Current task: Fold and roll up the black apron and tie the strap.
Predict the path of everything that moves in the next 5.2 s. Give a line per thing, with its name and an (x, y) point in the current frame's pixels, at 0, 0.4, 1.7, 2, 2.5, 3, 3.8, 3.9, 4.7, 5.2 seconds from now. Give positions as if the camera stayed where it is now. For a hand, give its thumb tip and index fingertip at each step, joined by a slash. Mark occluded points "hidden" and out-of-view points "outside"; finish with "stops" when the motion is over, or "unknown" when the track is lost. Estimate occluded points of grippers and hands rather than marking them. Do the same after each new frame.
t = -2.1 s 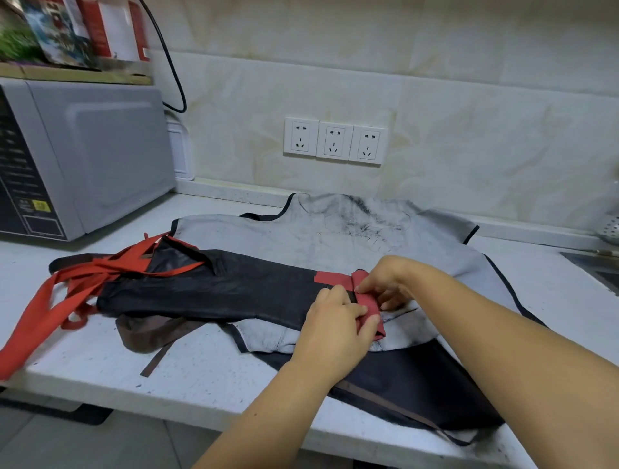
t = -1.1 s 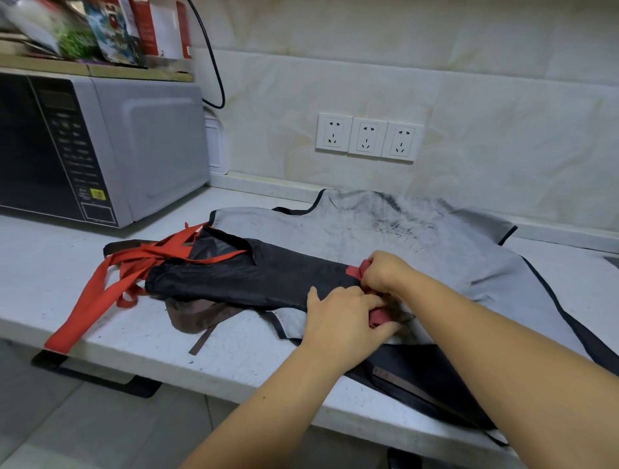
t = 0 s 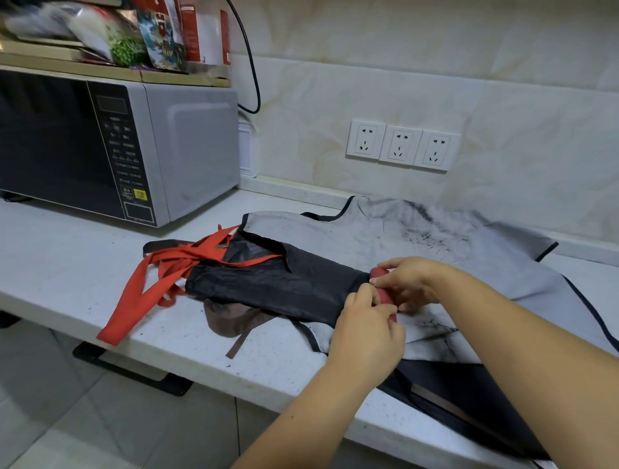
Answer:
black apron with red straps: (290, 284) (285, 284) (279, 281) (275, 280) (273, 282) (272, 279) (346, 266) (375, 281) (386, 290) (389, 290)
left hand: (398, 319)/(397, 310) (392, 321)/(379, 300) (373, 302)/(335, 304) (350, 297)/(331, 289) (345, 293)/(328, 287) (325, 290)/(317, 293) (350, 298)/(365, 271) (359, 304)/(380, 279) (397, 313)/(392, 297) (397, 310)/(393, 295)
right hand: (368, 285)/(372, 269) (359, 278)/(361, 278) (351, 276)/(351, 275) (342, 274)/(340, 260) (331, 274)/(332, 267) (319, 268)/(325, 265) (391, 273)/(396, 277) (408, 287)/(417, 293) (440, 232)/(428, 230) (462, 263)/(459, 240)

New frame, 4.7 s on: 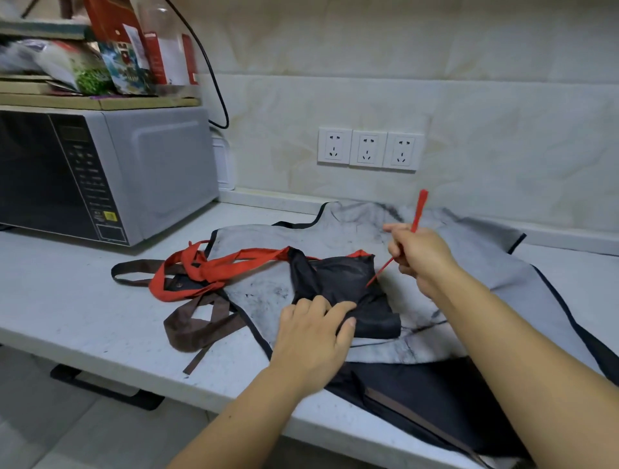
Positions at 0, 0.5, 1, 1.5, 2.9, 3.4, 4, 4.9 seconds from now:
black apron with red straps: (345, 293) (348, 293) (343, 290) (330, 295) (334, 296) (340, 289) (342, 282) (343, 281)
left hand: (351, 316)/(352, 299) (353, 313)/(355, 298) (331, 280)/(334, 269) (317, 273)/(315, 279) (328, 318)/(327, 308) (326, 283)/(313, 288) (323, 272)/(316, 274) (327, 263)/(336, 266)
right hand: (396, 232)/(384, 231) (418, 262)/(416, 239) (349, 291)/(337, 282) (353, 294)/(336, 281) (365, 296)/(360, 295) (360, 297)/(367, 297) (361, 288)/(365, 288) (360, 273)/(379, 287)

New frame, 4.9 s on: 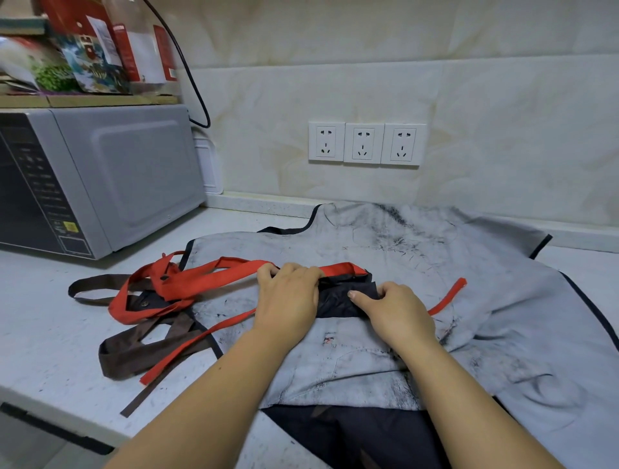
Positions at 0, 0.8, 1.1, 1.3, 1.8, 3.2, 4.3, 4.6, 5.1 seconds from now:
black apron with red straps: (331, 297) (353, 285) (344, 277) (347, 272) (373, 294) (360, 294) (314, 246) (313, 249) (321, 248)
left hand: (311, 276)/(323, 278) (352, 297)/(342, 285) (332, 290)/(323, 283) (333, 287)/(327, 278) (355, 303)/(383, 283) (332, 313)/(362, 278) (311, 235)/(314, 236) (310, 237)/(312, 236) (327, 244)/(328, 238)
right hand: (351, 286)/(374, 303) (394, 250)/(399, 262) (413, 261)/(416, 247) (438, 256)/(453, 241) (393, 267)/(389, 256) (440, 234)/(420, 206) (379, 274)/(367, 262) (359, 279)/(355, 297) (377, 267)/(369, 285)

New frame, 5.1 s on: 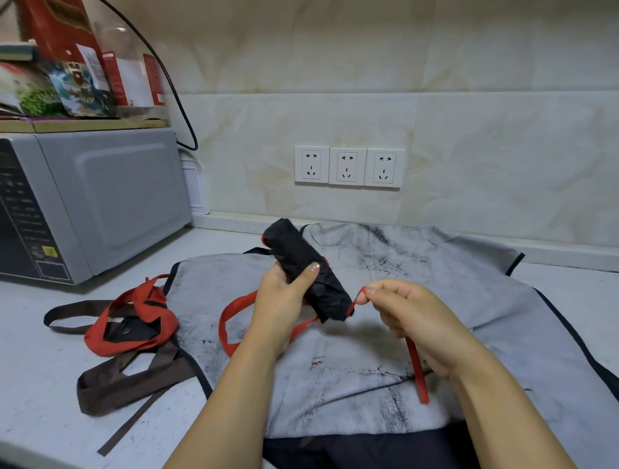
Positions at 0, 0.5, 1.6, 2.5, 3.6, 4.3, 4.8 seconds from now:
black apron with red straps: (308, 271) (339, 291) (342, 292) (340, 334) (342, 347) (343, 344) (344, 342)
left hand: (314, 266)/(315, 260) (344, 272)/(360, 274) (349, 271)/(356, 272) (338, 301)/(333, 294) (349, 293)/(355, 276) (346, 284)/(366, 276) (343, 280)/(361, 265)
right hand: (363, 289)/(355, 307) (357, 289)/(357, 291) (364, 282)/(357, 279) (347, 312)/(349, 316) (346, 314)/(339, 308) (356, 287)/(341, 298) (357, 288)/(354, 292)

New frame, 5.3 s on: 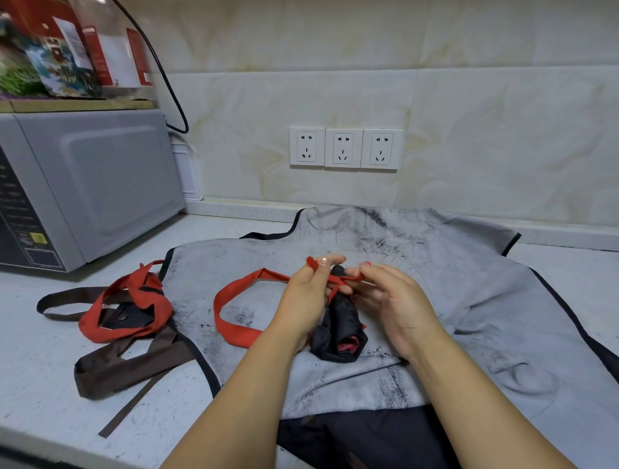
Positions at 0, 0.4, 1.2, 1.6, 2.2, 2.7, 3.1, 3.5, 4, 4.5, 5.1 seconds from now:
black apron with red straps: (340, 317) (349, 322) (340, 316) (348, 318) (348, 299) (354, 330) (353, 333) (346, 319) (347, 322) (351, 328) (347, 322)
left hand: (330, 261)/(350, 264) (349, 299)/(358, 290) (343, 280)/(342, 286) (350, 289)/(351, 285) (315, 276)/(307, 286) (357, 275)/(370, 285) (363, 290)/(372, 291) (350, 277)/(358, 284) (354, 303)/(357, 293) (349, 299)/(356, 294) (351, 292)/(355, 287)
right hand: (355, 272)/(352, 276) (354, 288)/(355, 299) (345, 286)/(340, 287) (363, 280)/(363, 290) (390, 288)/(405, 291) (367, 273)/(360, 282) (365, 267)/(347, 275) (377, 274)/(371, 261) (363, 299)/(352, 283) (358, 291)/(351, 305) (361, 292)/(350, 291)

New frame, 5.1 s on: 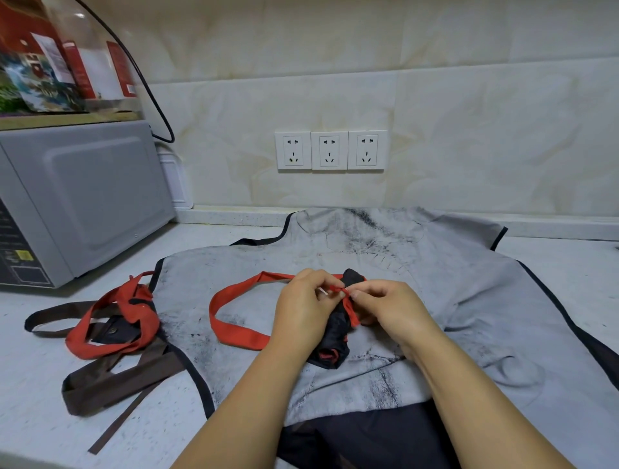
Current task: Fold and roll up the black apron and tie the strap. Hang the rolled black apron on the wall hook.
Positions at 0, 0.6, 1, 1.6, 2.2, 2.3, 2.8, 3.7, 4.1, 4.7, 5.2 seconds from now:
black apron with red straps: (338, 324) (335, 326) (339, 323) (340, 325) (364, 298) (366, 296) (384, 287) (427, 308) (390, 394) (301, 219) outside
left hand: (340, 293)/(344, 289) (349, 301)/(341, 300) (339, 302)/(334, 304) (342, 305)/(336, 306) (310, 290)/(276, 233) (314, 290)/(274, 236) (289, 273)/(301, 274) (275, 99)/(287, 117) (313, 67)/(333, 72) (254, 43)/(255, 32) outside
right hand: (350, 293)/(339, 293) (353, 302)/(350, 308) (367, 302)/(370, 310) (345, 298)/(357, 303) (356, 291)/(343, 248) (368, 292)/(343, 252) (380, 271)/(377, 251) (480, 91)/(447, 92) (412, 51)/(425, 42) (298, 28)/(309, 6) outside

